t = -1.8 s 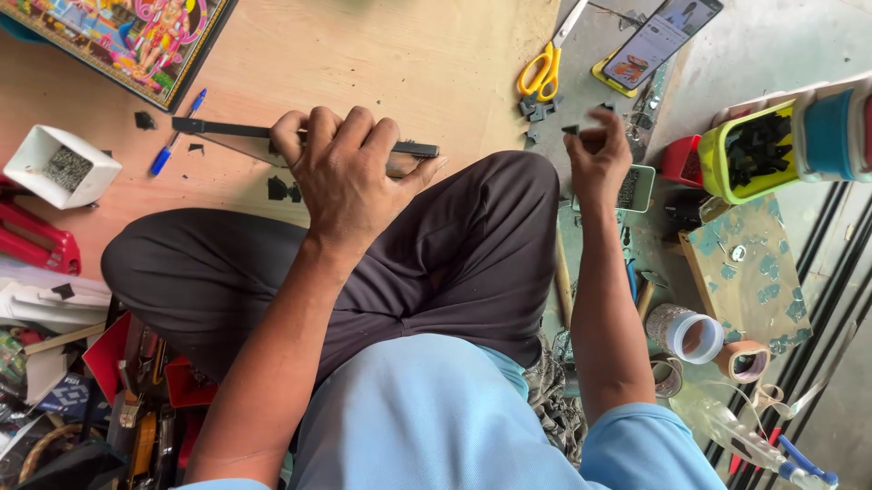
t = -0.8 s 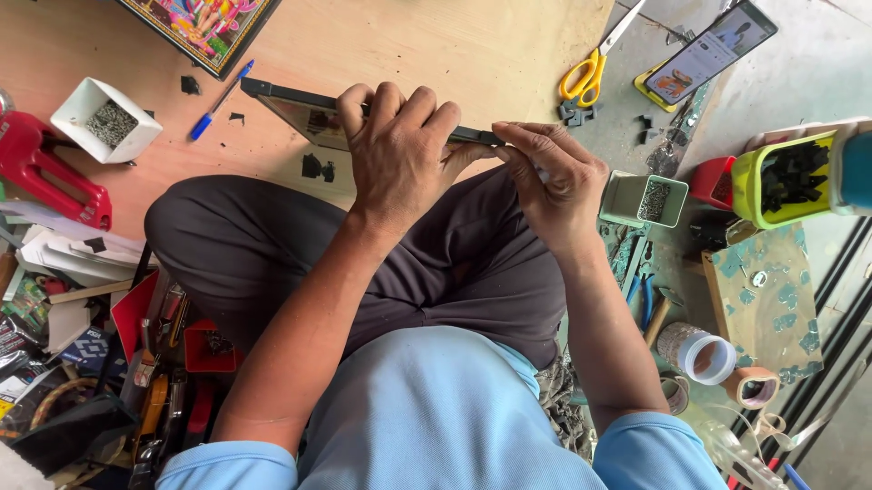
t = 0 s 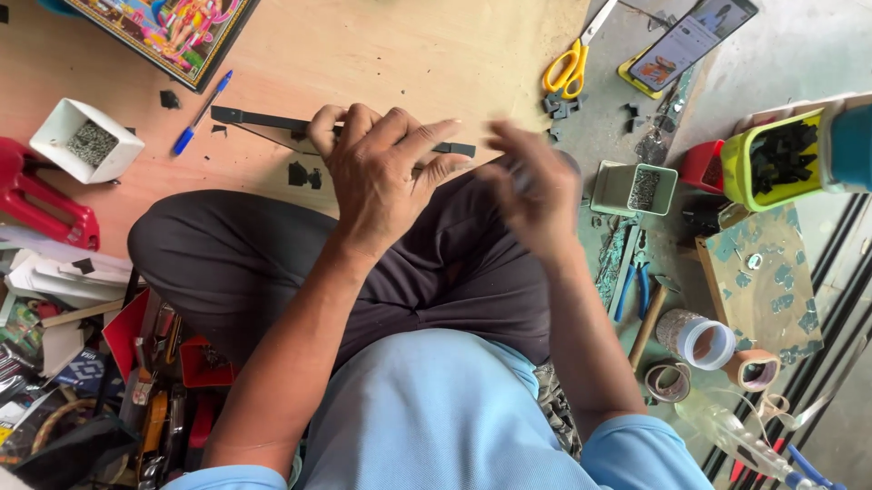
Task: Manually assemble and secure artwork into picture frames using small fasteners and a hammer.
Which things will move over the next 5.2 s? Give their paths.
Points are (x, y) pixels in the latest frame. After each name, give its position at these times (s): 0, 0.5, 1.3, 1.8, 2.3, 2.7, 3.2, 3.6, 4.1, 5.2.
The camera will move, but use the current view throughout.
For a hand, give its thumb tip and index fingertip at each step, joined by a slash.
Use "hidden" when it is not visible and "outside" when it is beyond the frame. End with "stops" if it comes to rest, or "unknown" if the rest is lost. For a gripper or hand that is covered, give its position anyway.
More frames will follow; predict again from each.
black-edged picture frame: (343, 135) (349, 140) (348, 143) (344, 141) (346, 145) (343, 146) (343, 146) (340, 148) (351, 150) (347, 149)
wooden-handled hammer: (582, 287) (582, 287) (582, 287) (582, 287) (582, 287) hidden hidden hidden hidden (663, 215)
left hand: (475, 166)/(455, 125) (461, 164)/(457, 141) (465, 163)/(459, 145) (461, 162)/(454, 142) (492, 174)/(438, 149) (482, 168)/(452, 143) (479, 170)/(455, 149) (482, 171)/(457, 152) (480, 171)/(453, 151) (480, 172)/(446, 152)
right hand: (495, 167)/(500, 127) (649, 191)/(653, 184) (656, 195)/(665, 182) (673, 194)/(676, 182) (559, 153)/(564, 157) (469, 159)/(473, 153) (469, 158)/(476, 153) (464, 163)/(473, 156) (484, 165)/(487, 158) (639, 242)/(648, 219)

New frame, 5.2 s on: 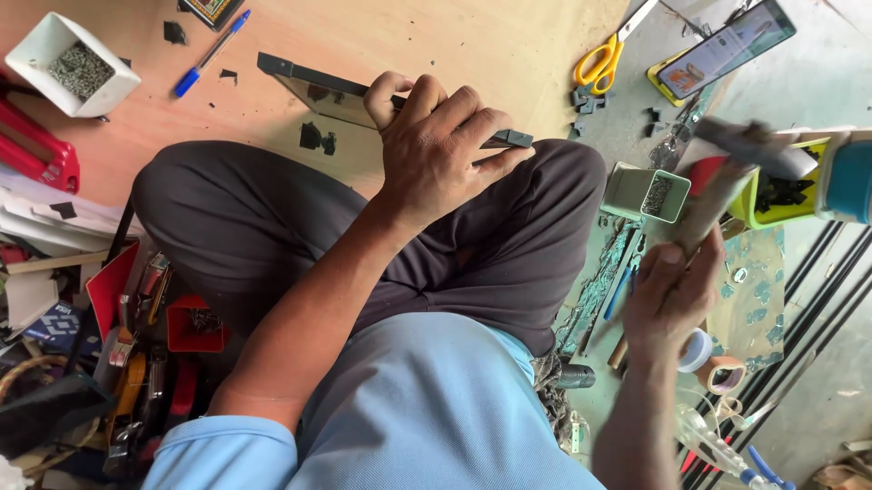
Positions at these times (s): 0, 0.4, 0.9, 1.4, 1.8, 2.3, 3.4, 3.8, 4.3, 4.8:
black-edged picture frame: (392, 106) (391, 106) (396, 98) (401, 102) (434, 85) (478, 100) (499, 107) (497, 108) (499, 103) (504, 104)
wooden-handled hammer: (702, 218) (606, 204) (777, 227) (597, 262) (598, 273) stops
small black corner piece: (520, 139) (516, 140) (522, 133) (519, 133) (453, 66) (360, 103) hidden hidden hidden hidden
left hand: (530, 150)/(498, 125) (533, 149)/(499, 126) (531, 151)/(501, 129) (519, 145)/(503, 119) (473, 88)/(448, 66) (379, 109)/(370, 96) (389, 116)/(390, 104) (390, 115)/(389, 103) (387, 111)/(385, 99) (394, 112)/(392, 99)
right hand: (671, 242)/(682, 220) (657, 237)/(658, 207) (700, 250)/(716, 225) (596, 264)/(610, 253) (683, 189)/(681, 184) (663, 188)/(660, 186) (721, 169)/(711, 175) (722, 174)/(717, 179) (698, 188)/(691, 195) (710, 191)/(704, 199)

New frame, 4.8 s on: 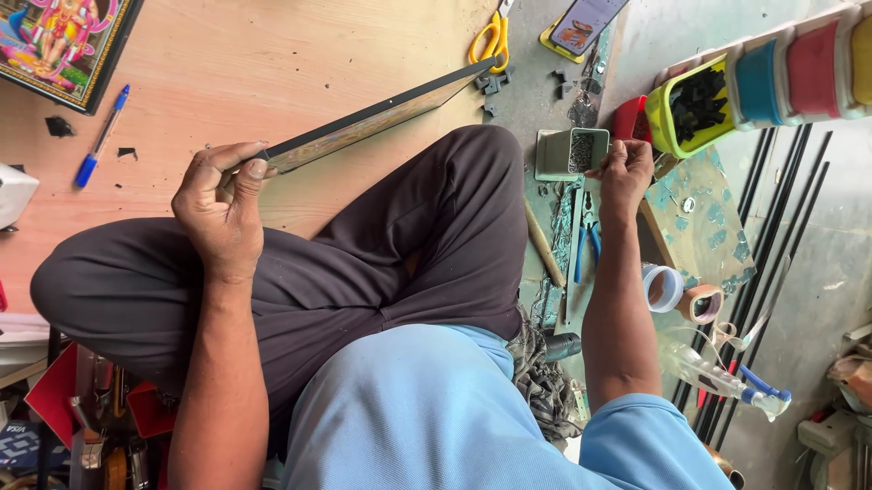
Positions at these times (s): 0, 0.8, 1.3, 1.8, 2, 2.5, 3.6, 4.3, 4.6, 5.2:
black-edged picture frame: (373, 118) (375, 117) (353, 121) (339, 130) (347, 127) (373, 125) (355, 125) (353, 119) (357, 117) (364, 112)
wooden-handled hammer: (541, 242) (541, 242) (541, 242) (541, 242) (541, 242) (541, 242) (539, 224) (330, 191) (336, 187) (335, 181)
left hand: (262, 158)/(257, 146) (265, 159)/(258, 146) (247, 160)/(243, 149) (250, 166)/(244, 158) (253, 165)/(244, 157) (263, 168)/(260, 164) (248, 165)/(246, 161) (247, 159)/(246, 155) (247, 156)/(246, 153) (254, 159)/(243, 141)
right hand: (619, 139)/(616, 147) (610, 138)/(604, 145) (447, 134)/(444, 142) (248, 156)/(266, 160) (250, 160)/(268, 160) (266, 171)/(288, 165) (537, 227)/(546, 214) (379, 202)/(359, 165) (381, 198)/(366, 161) (386, 200)/(368, 159)

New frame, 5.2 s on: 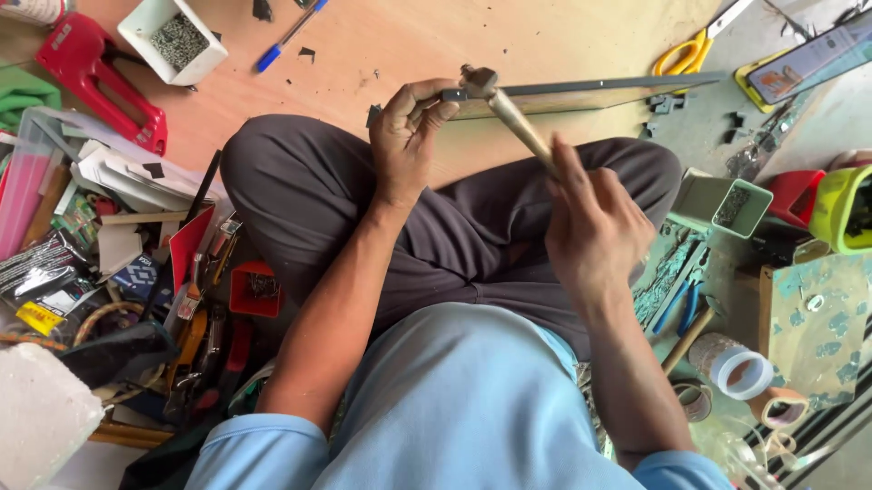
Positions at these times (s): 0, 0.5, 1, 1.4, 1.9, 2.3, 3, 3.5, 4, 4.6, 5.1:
black-edged picture frame: (579, 95) (574, 105) (581, 104) (597, 104) (405, 111) (396, 77) (392, 71) (402, 65) (398, 79) stops
wooden-handled hammer: (542, 152) (531, 154) (699, 237) (641, 300) (630, 304) stops
left hand: (454, 103)/(452, 83) (451, 106)/(446, 90) (475, 113)/(463, 94) (541, 105)/(550, 88) (373, 94)/(376, 79) (521, 148)/(510, 84) (544, 126)/(499, 99) (551, 128)/(514, 98) (559, 146)/(518, 110) (537, 127)/(529, 112) (532, 124)/(520, 112)
right hand: (566, 188)/(570, 142) (564, 190)/(567, 143) (686, 252)/(702, 249) (657, 239)/(679, 227) (644, 166)/(649, 147) (677, 154)/(689, 136) (543, 118)/(563, 101) (547, 130)/(542, 97) (709, 147)/(734, 124) (720, 210)/(716, 200) (733, 209)/(736, 206)

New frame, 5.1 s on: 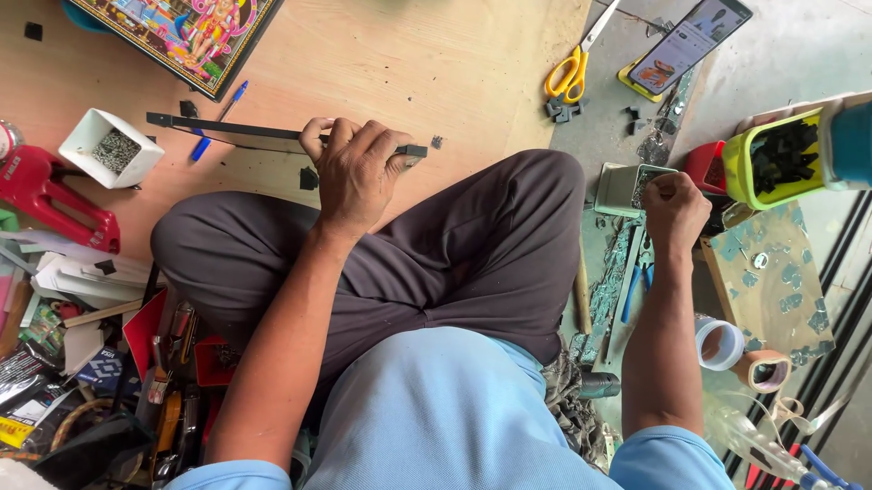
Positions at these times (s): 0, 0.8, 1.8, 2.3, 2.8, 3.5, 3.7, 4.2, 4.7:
wooden-handled hammer: (582, 289) (582, 289) hidden hidden hidden (594, 270) (622, 244) (533, 203) (541, 200)
left hand: (420, 154)/(407, 146) (412, 152)/(408, 138) (436, 154)/(409, 143) (436, 160)/(412, 141) (437, 155)/(411, 144) stops
right hand: (653, 186)/(655, 182) (653, 163)/(652, 162) (423, 149)/(425, 141) (417, 152)/(419, 143) (488, 153)/(486, 141) (580, 262)/(596, 247) (611, 243)/(628, 219) (532, 210)/(535, 174) (552, 215)/(538, 167)

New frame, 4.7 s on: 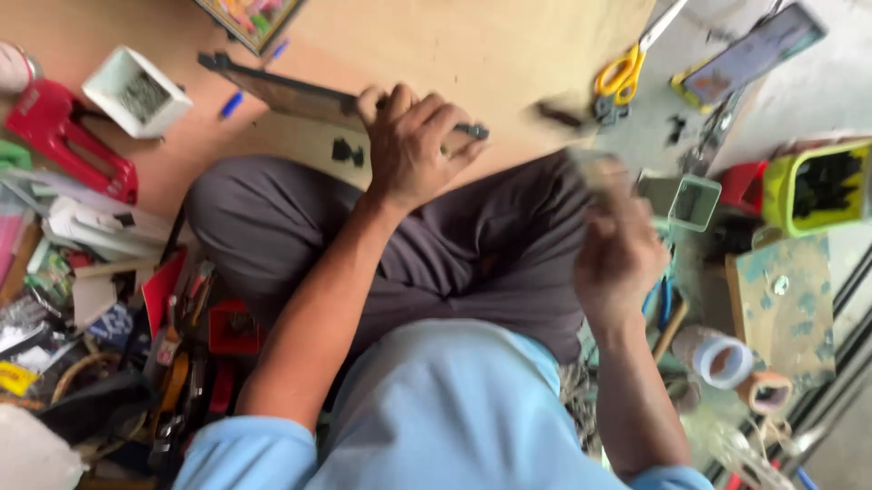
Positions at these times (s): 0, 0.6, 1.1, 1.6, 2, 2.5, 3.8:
black-edged picture frame: (341, 103) (342, 95) (342, 97) (341, 95) (350, 104) (483, 88) (491, 113)
wooden-handled hammer: (602, 197) (613, 244) (604, 278) (604, 278) (604, 278) (604, 278) hidden
small black corner piece: (478, 132) (479, 124) (470, 126) (473, 125) (481, 127) (404, 69) hidden
left hand: (489, 134)/(458, 120) (498, 123)/(457, 126) (468, 107)/(454, 115) (495, 125)/(454, 123) (481, 129)/(479, 102) (426, 81)/(414, 64) (402, 104)/(398, 96)
right hand: (610, 213)/(607, 162) (614, 247)/(626, 232) (677, 189)/(679, 182) (687, 187)/(692, 187) (717, 193)/(720, 191) (660, 139)/(663, 143) (413, 123)/(394, 97)

